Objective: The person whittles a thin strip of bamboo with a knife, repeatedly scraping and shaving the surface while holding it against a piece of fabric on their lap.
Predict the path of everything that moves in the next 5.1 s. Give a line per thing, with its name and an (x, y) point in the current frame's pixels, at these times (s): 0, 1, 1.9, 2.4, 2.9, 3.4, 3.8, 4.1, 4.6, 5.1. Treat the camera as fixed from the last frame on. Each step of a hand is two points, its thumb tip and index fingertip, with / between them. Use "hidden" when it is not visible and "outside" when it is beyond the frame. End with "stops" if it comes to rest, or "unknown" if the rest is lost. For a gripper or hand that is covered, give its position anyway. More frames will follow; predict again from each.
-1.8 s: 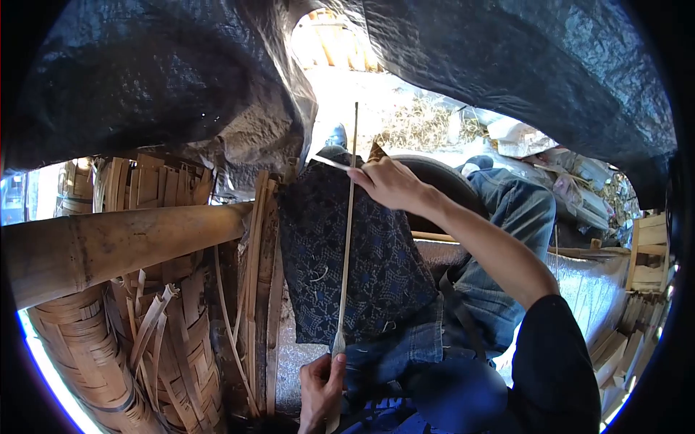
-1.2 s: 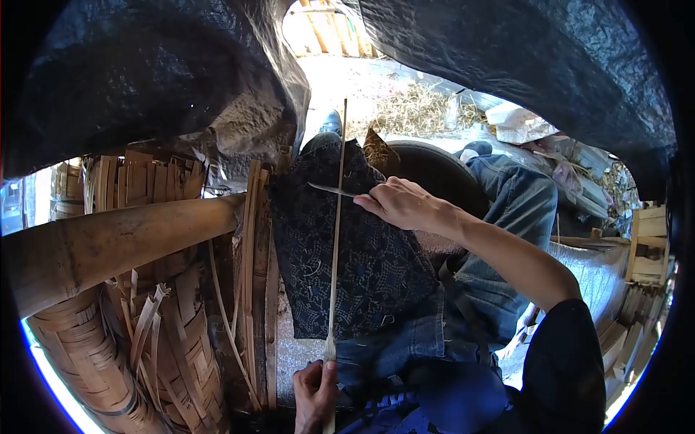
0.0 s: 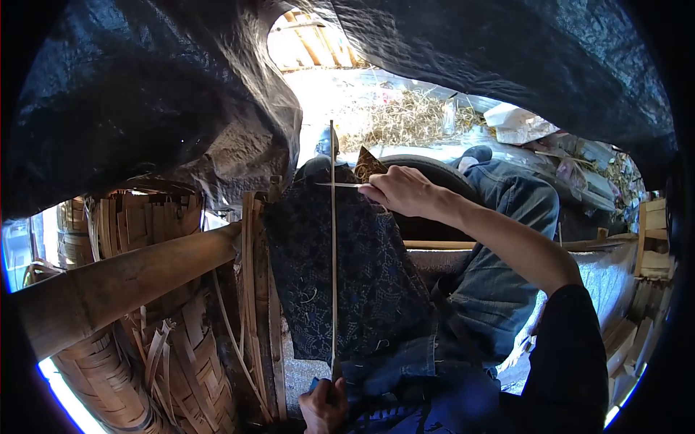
thin bamboo strip: (335, 304) (334, 255) (333, 295) (338, 239) (347, 245) (350, 247) (343, 240) (329, 244) (312, 251) (314, 252)
knife with blue handle: (356, 186) (357, 244) (355, 256) (353, 263) (352, 241) (366, 232) (366, 260) (346, 259) (338, 280) (334, 273)
left hand: (343, 380)/(332, 395) (317, 311)/(330, 335) (316, 361)/(325, 387) (339, 301)/(342, 324) (345, 307)/(340, 329) (350, 308)/(343, 330) (343, 303)/(345, 324) (323, 304)/(332, 330) (303, 310)/(318, 335) (307, 311)/(321, 334)
right hand: (364, 190)/(387, 194) (364, 253)/(390, 256) (356, 143)/(367, 148) (367, 274)/(391, 275) (360, 251)/(386, 257) (372, 241)/(396, 247) (377, 264)/(396, 266) (357, 272)/(384, 273) (348, 290)/(377, 294) (342, 283)/(374, 283)

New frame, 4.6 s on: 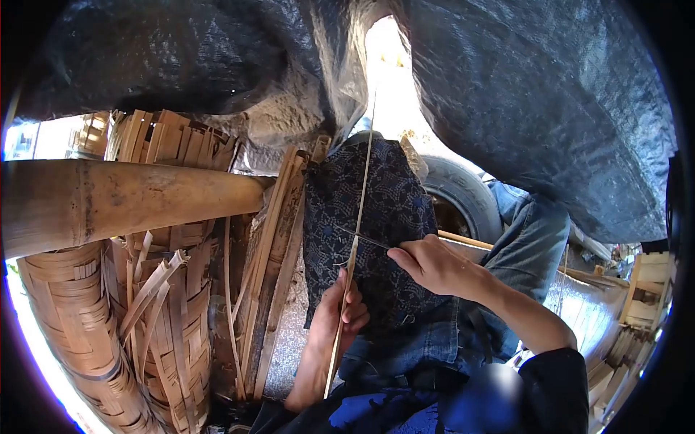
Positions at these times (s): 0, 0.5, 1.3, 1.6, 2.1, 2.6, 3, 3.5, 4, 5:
thin bamboo strip: (361, 210) (362, 212) (374, 213) (373, 215) (375, 213) (373, 213) (369, 216) (372, 216) (370, 219) (362, 255)
knife with blue handle: (380, 244) (374, 239) (383, 231) (393, 166) (389, 219) (387, 236) (384, 232) (382, 209) (382, 202) (384, 182)
left hand: (336, 271)/(348, 298) (339, 272)/(351, 299) (349, 278)/(359, 304) (348, 280)/(357, 307) (350, 274)/(359, 301) (348, 276)/(357, 303) (345, 278)/(356, 305) (349, 277)/(358, 305) (346, 283)/(355, 310) (335, 321)/(344, 349)
right hand: (392, 253)/(413, 265) (382, 249)/(409, 257) (393, 245)/(416, 253) (399, 185)/(413, 185) (397, 234)/(419, 239) (398, 249)/(415, 249) (392, 242)/(419, 248) (390, 223)/(417, 230) (391, 215)/(417, 225) (392, 191)/(420, 207)

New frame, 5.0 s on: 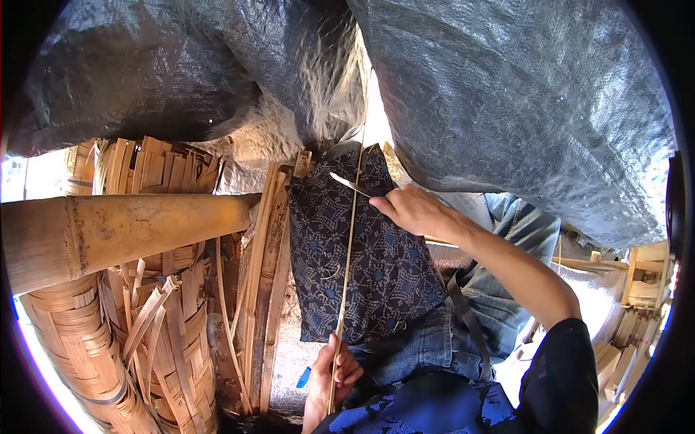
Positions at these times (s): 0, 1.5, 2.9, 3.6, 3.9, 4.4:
thin bamboo strip: (347, 268) (360, 251) (366, 235) (366, 241) (367, 240) (371, 236)
knife with blue handle: (365, 193) (379, 255) (421, 188) (379, 256) (382, 212) (393, 213)
left hand: (326, 333)/(337, 360) (351, 327)/(342, 351) (363, 302)/(355, 324) stops
right hand: (373, 202)/(403, 215) (395, 253)/(407, 265) (423, 194)/(434, 192) (385, 267)/(408, 265) (387, 223)/(406, 228) (397, 225)/(414, 235)

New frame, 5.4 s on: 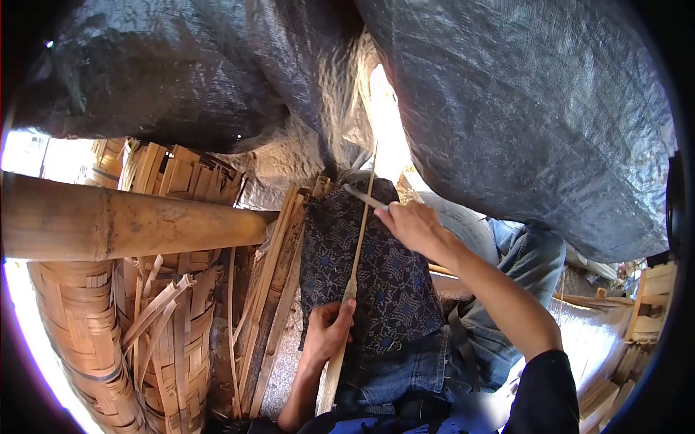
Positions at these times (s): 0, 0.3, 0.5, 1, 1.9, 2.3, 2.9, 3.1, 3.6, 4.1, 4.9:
thin bamboo strip: (361, 239) (353, 253) (365, 258) (360, 257) (365, 254) (373, 253) (360, 256) (364, 260) (359, 256) (359, 259) (349, 256)
knife with blue handle: (377, 204) (385, 244) (382, 281) (374, 218) (382, 289) (386, 291) (382, 266) (380, 285) (376, 281) (371, 241) (366, 264)
left hand: (352, 300)/(352, 323) (334, 314)/(344, 343) (343, 317)/(350, 345) (346, 316)/(349, 342) (360, 310)/(351, 327) (368, 314)/(357, 326) (353, 313)/(352, 336) (348, 315)/(354, 340) (342, 310)/(346, 334) (342, 313)/(347, 339) (331, 310)/(338, 335)
right hand: (378, 212)/(399, 225) (394, 253)/(408, 269) (392, 294)/(407, 297) (381, 228)/(403, 239) (387, 299)/(411, 301) (390, 301)/(416, 307) (393, 278)/(411, 289) (387, 294)/(409, 302) (381, 289)/(408, 301) (377, 255)/(399, 261) (371, 276)/(400, 284)

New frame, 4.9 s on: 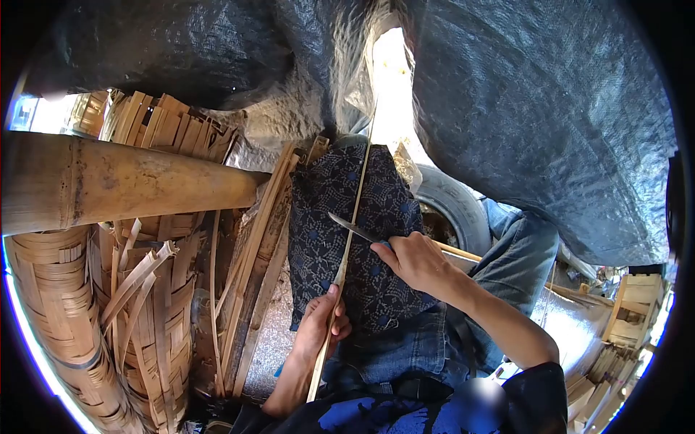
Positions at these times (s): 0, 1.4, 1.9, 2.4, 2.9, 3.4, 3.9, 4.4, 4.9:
thin bamboo strip: (352, 226) (356, 259) (355, 262) (359, 257) (358, 248) (349, 266) (373, 246) stops
knife with blue handle: (368, 235) (382, 191) (390, 178) (396, 167) (400, 175) (404, 184) (409, 195) (413, 183) (426, 144)
left hand: (330, 285)/(336, 313) (329, 329)/(336, 353) (327, 332)/(336, 360) (346, 330)/(338, 360) (346, 318)/(341, 345) (316, 334)/(322, 359) (358, 311)/(345, 335) (361, 310)/(343, 331) (361, 308)/(344, 329)
right hand: (373, 248)/(402, 259) (391, 210)/(409, 215) (413, 168)/(418, 190) (402, 174)/(417, 189) (419, 159)/(417, 174) (398, 162)/(401, 163) (425, 194)/(429, 214) (425, 175)/(427, 189) (440, 146)/(440, 159)

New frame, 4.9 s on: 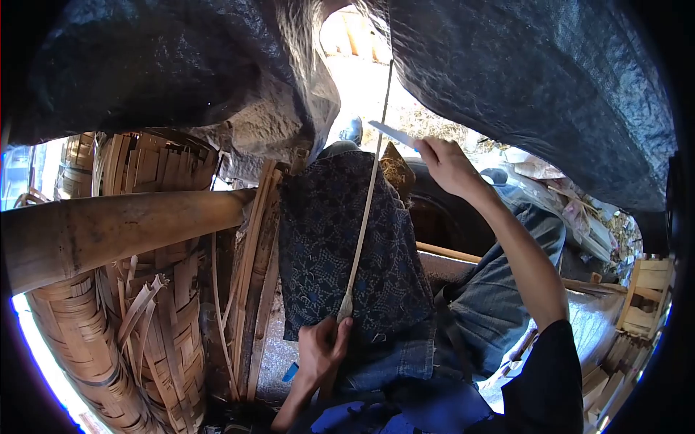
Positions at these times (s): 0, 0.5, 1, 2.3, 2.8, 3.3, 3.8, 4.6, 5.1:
knife with blue handle: (406, 139) (387, 245) (398, 210) (392, 238) (381, 270) (385, 264) (384, 230) (385, 256) (392, 246)
left hand: (347, 319)/(332, 340) (350, 317)/(334, 337) (351, 317)/(336, 336) (350, 318)/(335, 337) (349, 316)/(335, 337) (350, 317)/(337, 335) (347, 316)/(333, 336) (351, 316)/(332, 337) (361, 312)/(345, 323)
right hand: (421, 140)/(424, 153) (399, 237)/(405, 248) (409, 209)/(424, 222) (408, 237)/(418, 248) (393, 273)/(404, 279) (397, 267)/(410, 271) (397, 235)/(410, 246) (396, 256)/(408, 266) (404, 247)/(420, 259)

